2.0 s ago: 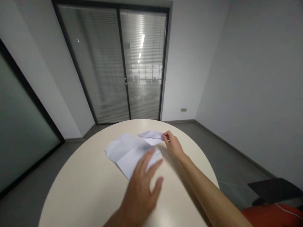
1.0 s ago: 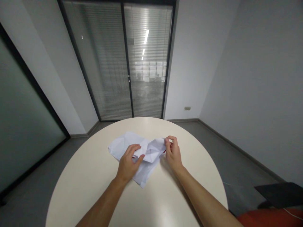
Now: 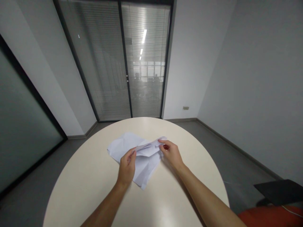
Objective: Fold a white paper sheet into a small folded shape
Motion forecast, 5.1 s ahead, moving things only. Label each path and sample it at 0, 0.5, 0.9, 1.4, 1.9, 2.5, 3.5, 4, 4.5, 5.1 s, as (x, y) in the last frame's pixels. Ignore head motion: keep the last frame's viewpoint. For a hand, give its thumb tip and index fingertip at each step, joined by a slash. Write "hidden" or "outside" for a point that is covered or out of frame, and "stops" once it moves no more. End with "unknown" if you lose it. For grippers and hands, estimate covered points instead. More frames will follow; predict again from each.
white paper sheet: (148, 149) (147, 148) (147, 147) (144, 143) (144, 149) (144, 149) (133, 151) (137, 157) (135, 153) (152, 146)
stack of creased white paper sheets: (136, 160) (136, 160) (136, 160) (136, 160) (136, 160) (136, 160) (136, 160) (136, 160) (133, 158) (152, 150)
left hand: (137, 151)/(140, 151) (134, 149)/(135, 151) (134, 149)/(136, 150) (126, 148)/(127, 148) (126, 147)/(127, 146) (124, 146)/(127, 143) (108, 142)/(111, 138) (120, 146)/(109, 138) (150, 175)/(152, 165) (140, 159)/(136, 148)
right hand: (160, 146)/(158, 142) (161, 144)/(159, 144) (161, 143)/(160, 144) (167, 139)/(167, 143) (160, 146)/(166, 148) (157, 153)/(160, 146) (157, 148)/(157, 139) (156, 144)/(156, 141) (156, 160)/(153, 150) (168, 141)/(167, 143)

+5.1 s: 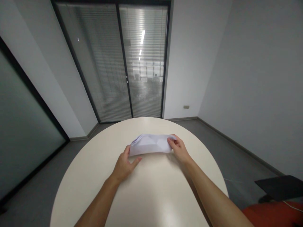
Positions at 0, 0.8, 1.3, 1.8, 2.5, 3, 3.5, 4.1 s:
white paper sheet: (151, 144) (106, 162) (96, 161) (92, 158) stops
stack of creased white paper sheets: (151, 147) (106, 164) (96, 166) (94, 157) stops
left hand: (141, 157)/(137, 146) (95, 153)/(92, 150) (119, 157)/(117, 150) (138, 153)/(137, 146) (141, 155)/(141, 146) unknown
right hand: (168, 139)/(167, 141) (158, 152)/(156, 146) (160, 152)/(159, 146) (149, 151)/(155, 143) stops

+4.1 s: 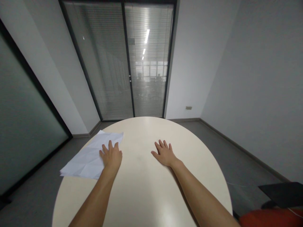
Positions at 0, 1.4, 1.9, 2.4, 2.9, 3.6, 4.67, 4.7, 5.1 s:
white paper sheet: (95, 154) (137, 153) (151, 170) (151, 170) (154, 176) (154, 178) (154, 177) (154, 177) (150, 167)
left hand: (119, 151)/(117, 144) (150, 161)/(150, 165) (149, 164)/(150, 154) (151, 166)/(149, 153) (145, 159)/(146, 152) (146, 159)/(144, 149) (148, 162)/(148, 152) (149, 163)/(148, 152) (143, 156)/(143, 148)
right hand: (152, 152)/(155, 143) (160, 140)/(159, 134) (152, 158)/(149, 149) (159, 147)/(165, 140) (150, 157)/(151, 146) (149, 157)/(155, 145) (150, 155)/(154, 144) (150, 154)/(154, 144) (147, 159)/(149, 148)

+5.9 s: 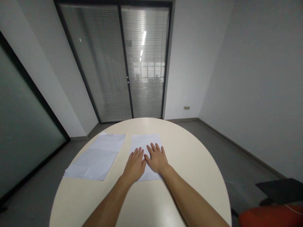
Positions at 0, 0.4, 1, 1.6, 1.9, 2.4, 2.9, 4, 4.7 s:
white paper sheet: (146, 155) (147, 155) (147, 154) (148, 156) (152, 165) (152, 165) (153, 169) (147, 151) (146, 149)
left hand: (143, 160)/(144, 151) (143, 160)/(144, 151) (143, 159)/(144, 150) (147, 164)/(147, 154) (150, 167)/(151, 159) (151, 171)/(152, 160) (152, 172)/(153, 159) (144, 158)/(143, 150) (148, 169)/(149, 156)
right hand: (145, 155)/(147, 146) (148, 156)/(148, 147) (147, 159)/(145, 151) (152, 154)/(150, 151) (151, 157)/(148, 150) (156, 151)/(157, 144) (154, 152)/(152, 145) (148, 167)/(145, 155) (152, 173)/(148, 155)

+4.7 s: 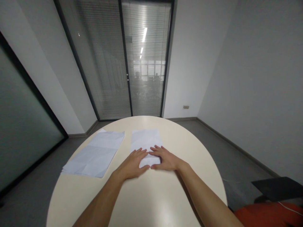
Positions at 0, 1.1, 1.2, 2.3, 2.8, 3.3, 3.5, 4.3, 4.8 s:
white paper sheet: (146, 146) (146, 144) (146, 144) (148, 146) (147, 145) (146, 144) (146, 144) (146, 149) (149, 152)
left hand: (148, 167)/(149, 154) (139, 156)/(139, 152) (137, 153)/(136, 151) (133, 146)/(131, 143) (133, 147)/(131, 143) (132, 146)/(129, 139) (132, 147)/(129, 140) (128, 148)/(126, 142) (144, 161)/(144, 149)
right hand: (152, 170)/(148, 152) (161, 147)/(162, 151) (161, 146)/(163, 151) (163, 143)/(164, 146) (164, 143)/(162, 142) (163, 144)/(162, 138) (163, 144)/(163, 138) (161, 147)/(161, 139) (161, 149)/(160, 141)

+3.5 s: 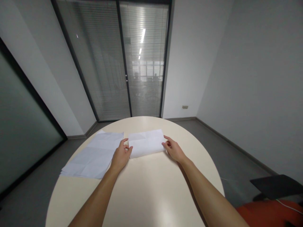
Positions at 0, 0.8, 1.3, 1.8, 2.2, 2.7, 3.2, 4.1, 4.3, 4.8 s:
white paper sheet: (146, 143) (146, 148) (149, 152) (151, 157) (151, 158) (151, 157) (151, 157) (152, 157) stops
left hand: (132, 147)/(128, 139) (128, 148)/(126, 142) (144, 161)/(143, 149) (151, 166)/(147, 150) stops
right hand: (163, 143)/(162, 137) (161, 146)/(161, 138) (161, 148)/(160, 140) (153, 156)/(146, 148) (156, 153)/(154, 145) (158, 152)/(154, 145) (156, 153)/(155, 144) (163, 149)/(163, 142) (162, 149)/(162, 143) (163, 146)/(163, 141)

